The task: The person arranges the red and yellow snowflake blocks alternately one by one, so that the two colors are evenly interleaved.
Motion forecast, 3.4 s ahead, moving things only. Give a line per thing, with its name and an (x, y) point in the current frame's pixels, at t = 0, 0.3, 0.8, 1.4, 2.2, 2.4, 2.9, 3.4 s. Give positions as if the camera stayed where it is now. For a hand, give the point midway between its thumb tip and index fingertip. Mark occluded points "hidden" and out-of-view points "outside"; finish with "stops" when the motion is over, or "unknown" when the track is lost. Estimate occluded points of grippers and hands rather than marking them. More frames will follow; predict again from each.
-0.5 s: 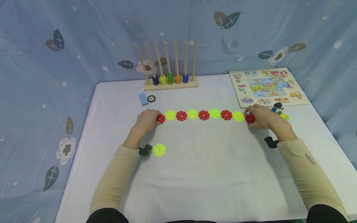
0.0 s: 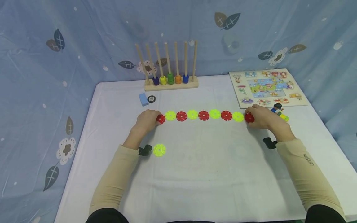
yellow snowflake block: (160, 150) (160, 150) (160, 150) hidden hidden (170, 154) (182, 153) (231, 133)
right hand: (248, 120) (247, 120) (208, 137) (158, 154) (167, 154) (170, 156) (183, 156) (229, 137)

